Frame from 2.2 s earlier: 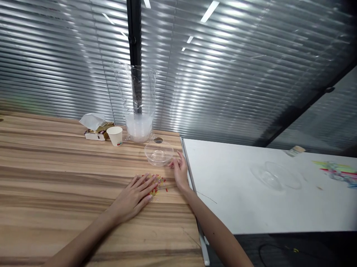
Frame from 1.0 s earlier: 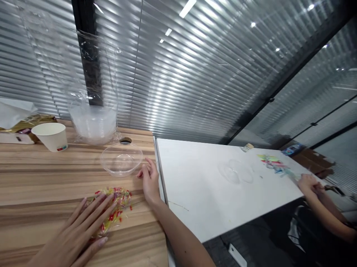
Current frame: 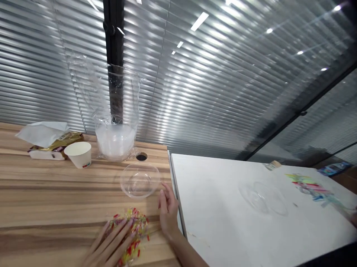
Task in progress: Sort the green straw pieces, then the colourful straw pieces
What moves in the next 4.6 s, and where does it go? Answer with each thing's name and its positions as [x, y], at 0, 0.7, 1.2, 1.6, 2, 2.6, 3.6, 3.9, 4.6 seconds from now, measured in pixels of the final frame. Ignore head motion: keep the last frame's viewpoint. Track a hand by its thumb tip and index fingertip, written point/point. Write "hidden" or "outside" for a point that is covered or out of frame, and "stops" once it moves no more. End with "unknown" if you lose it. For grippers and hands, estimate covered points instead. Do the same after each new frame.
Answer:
pile of colourful straw pieces: [130, 231] [131, 236] [124, 237] stops
left hand: [125, 265]/[137, 236] outside/[125, 230] outside outside/[74, 261] [87, 252]/[96, 220] [94, 238]/[104, 213] [104, 205]/[103, 203] [99, 200]/[105, 196] [99, 216]/[113, 195]
right hand: [162, 191]/[160, 183] [163, 188]/[157, 184] [156, 195]/[151, 198] [150, 202]/[146, 201] [147, 219]/[147, 199] [144, 235]/[151, 205] [140, 205]/[140, 205] [143, 202]/[137, 207] [151, 186]/[145, 196]

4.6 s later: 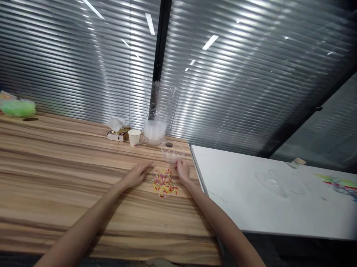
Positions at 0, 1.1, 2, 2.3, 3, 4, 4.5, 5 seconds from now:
left hand: [148, 171]/[155, 161] [154, 175]/[159, 164] [151, 173]/[156, 160] [145, 170]/[152, 159] [149, 173]/[157, 167] [146, 173]/[154, 169] stops
right hand: [179, 160]/[174, 167] [170, 162]/[170, 170] [169, 164]/[170, 173] stops

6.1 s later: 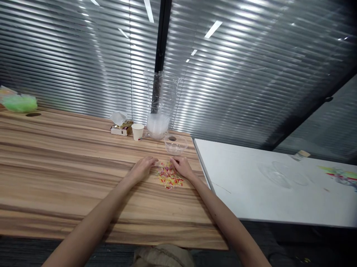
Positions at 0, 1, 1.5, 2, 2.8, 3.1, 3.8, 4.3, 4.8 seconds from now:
left hand: [152, 165]/[158, 162] [154, 166]/[158, 166] [156, 166]/[158, 167] [155, 167]/[158, 167] [156, 167]/[158, 167] [154, 166]/[158, 167] [146, 162]/[154, 160] [144, 163]/[152, 161] [145, 164]/[152, 163]

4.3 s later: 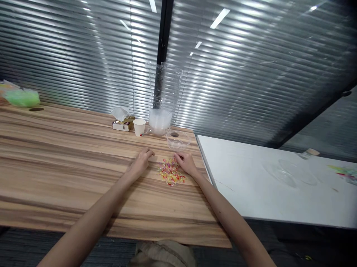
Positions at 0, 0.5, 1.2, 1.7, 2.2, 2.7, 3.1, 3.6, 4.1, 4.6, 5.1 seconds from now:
left hand: [145, 159]/[154, 157] [147, 160]/[154, 159] [149, 159]/[155, 160] [154, 159]/[156, 162] [154, 160]/[157, 162] stops

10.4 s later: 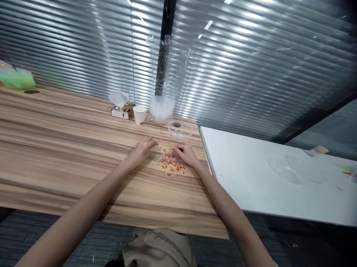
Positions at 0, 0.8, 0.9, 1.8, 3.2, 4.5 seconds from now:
left hand: [151, 146]/[157, 147] [151, 149]/[159, 150] [153, 151]/[159, 151] [157, 153]/[160, 154] [159, 153]/[160, 155] [156, 152]/[160, 153]

